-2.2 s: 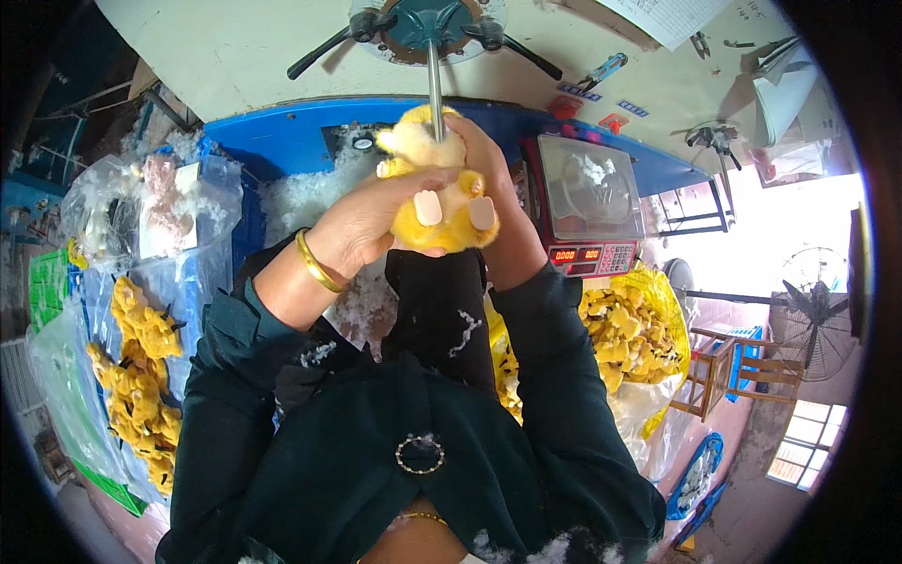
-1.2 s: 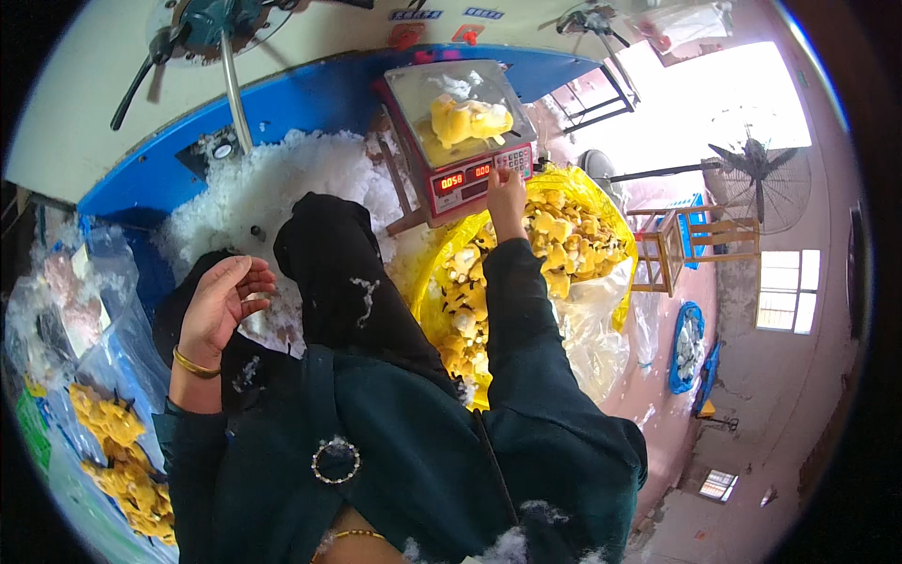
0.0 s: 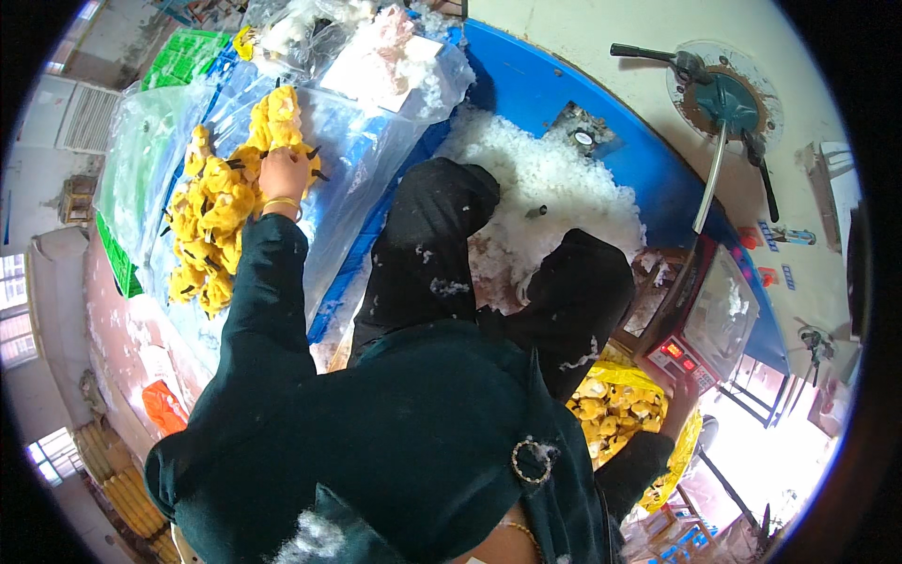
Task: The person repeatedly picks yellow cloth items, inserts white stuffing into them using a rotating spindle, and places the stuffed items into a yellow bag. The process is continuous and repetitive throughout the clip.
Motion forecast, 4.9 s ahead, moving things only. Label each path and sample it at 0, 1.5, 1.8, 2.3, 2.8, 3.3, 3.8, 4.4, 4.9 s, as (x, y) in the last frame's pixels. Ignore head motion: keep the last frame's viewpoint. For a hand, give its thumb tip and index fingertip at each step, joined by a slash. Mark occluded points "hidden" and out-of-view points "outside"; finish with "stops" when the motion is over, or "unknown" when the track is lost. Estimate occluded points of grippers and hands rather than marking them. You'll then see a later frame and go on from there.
yellow plush toy: (293, 159) (644, 284) (712, 245) (708, 221) (691, 225) (681, 260) (703, 234) (697, 222) (680, 247)
left hand: (305, 158)/(296, 159) (601, 283)/(611, 276) (669, 203)/(687, 201) (696, 170)/(688, 159) (711, 178)/(694, 168) (692, 223)/(672, 212) (694, 223)/(664, 209) (680, 243)/(677, 206) (638, 251)/(644, 225)
right hand: (678, 381)/(682, 376) (636, 283)/(645, 274) (699, 248)/(709, 252) (673, 218)/(688, 232) (691, 213)/(684, 231) (663, 239)/(669, 250) (668, 245)/(688, 253) (713, 167)/(691, 163) (701, 229)/(681, 220)

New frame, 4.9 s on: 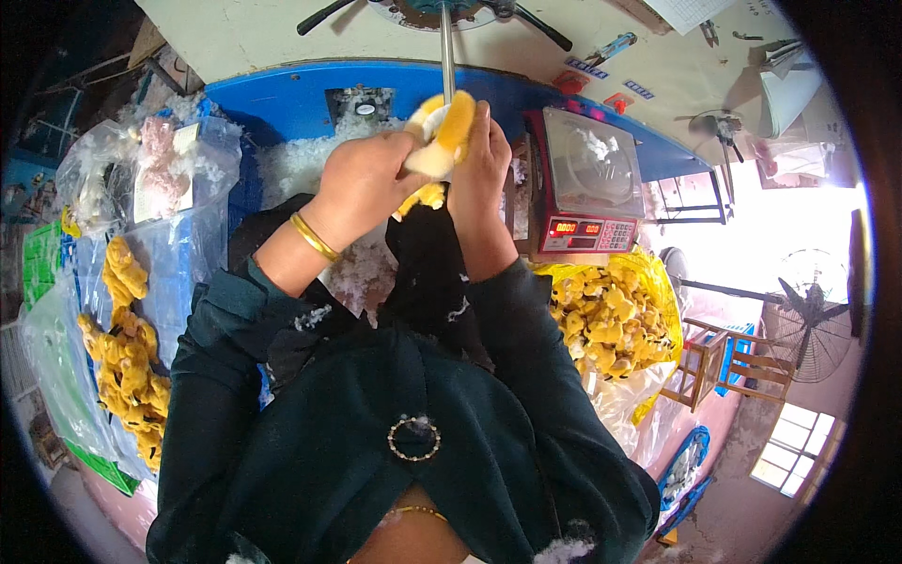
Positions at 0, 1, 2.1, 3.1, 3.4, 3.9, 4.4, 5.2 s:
yellow plush toy: (437, 148) (440, 75) (434, 75) (431, 95) (434, 137) (438, 119) (438, 130) (523, 214)
left hand: (424, 177)/(412, 152) (434, 119)/(423, 113) (429, 90)/(435, 106) (407, 100)/(414, 97) (427, 147)/(441, 143) (437, 99)/(463, 108) (448, 117)/(464, 125) (312, 170)/(297, 168)
right hand: (476, 111)/(455, 118) (434, 47)/(422, 46) (446, 41)/(436, 53) (468, 58)/(454, 65) (457, 82)/(438, 90) (422, 79)/(408, 78) (433, 81)/(418, 86) (555, 186)/(548, 172)

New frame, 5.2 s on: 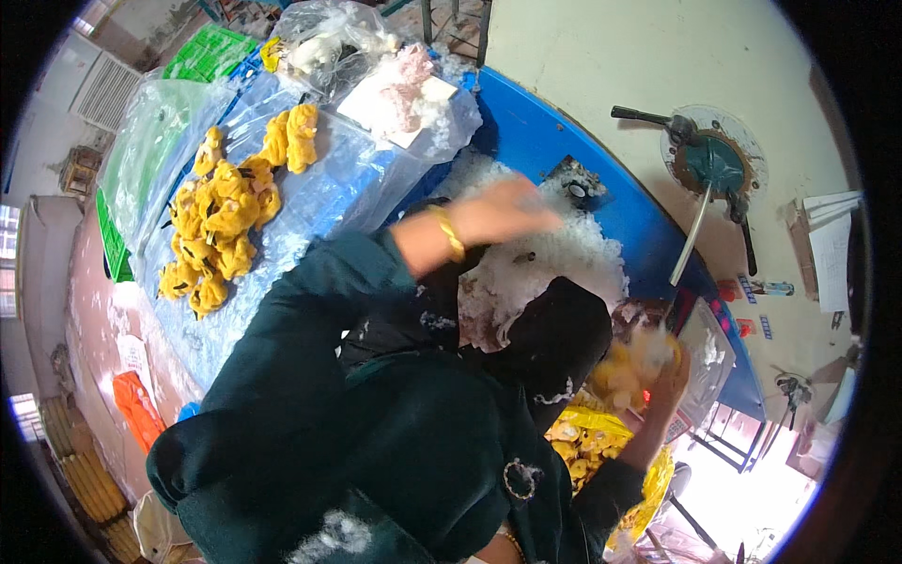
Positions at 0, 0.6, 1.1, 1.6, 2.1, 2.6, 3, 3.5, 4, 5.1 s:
yellow plush toy: (300, 137) (402, 156) (561, 294) (610, 321) (675, 284) (658, 276) (657, 270) (657, 295) (670, 282) (642, 282)
left hand: (543, 219)/(522, 202) (400, 170)/(395, 159) (532, 236)/(542, 229) (589, 314)/(600, 305) (651, 242)/(664, 241) (673, 260)/(653, 256) (688, 234)/(674, 222) (671, 274)/(652, 256) (676, 272)/(642, 260) (610, 289)/(614, 267)
right hand: (671, 361)/(672, 347) (588, 315)/(583, 305) (572, 277)/(565, 264) (619, 319)/(631, 313) (665, 292)/(673, 297) (633, 286)/(647, 285) (662, 257)/(661, 280) (647, 289)/(656, 290) (630, 277)/(647, 293) (665, 273)/(654, 275)

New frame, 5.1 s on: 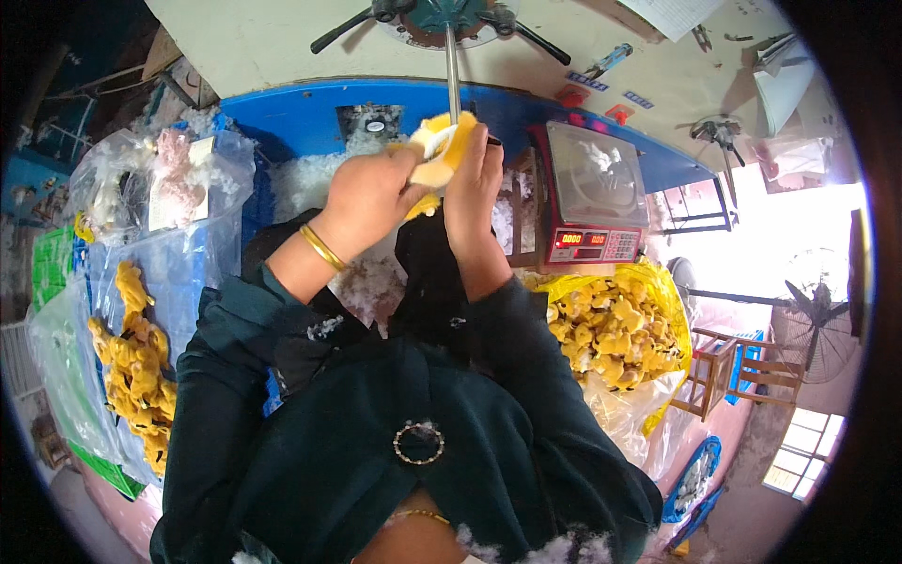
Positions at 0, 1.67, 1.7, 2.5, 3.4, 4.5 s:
yellow plush toy: (438, 159) (439, 114) (439, 114) (435, 105) (440, 134) (429, 137)
left hand: (423, 189)/(410, 168) (433, 161)/(425, 162) (441, 167)/(433, 170) (436, 120)/(424, 136) (424, 136)/(433, 137) (448, 117)/(462, 138)
right hand: (466, 132)/(463, 143) (438, 86)/(432, 88) (439, 88)/(432, 90) (450, 71)/(444, 81) (465, 91)/(451, 95) (431, 96)/(425, 113)

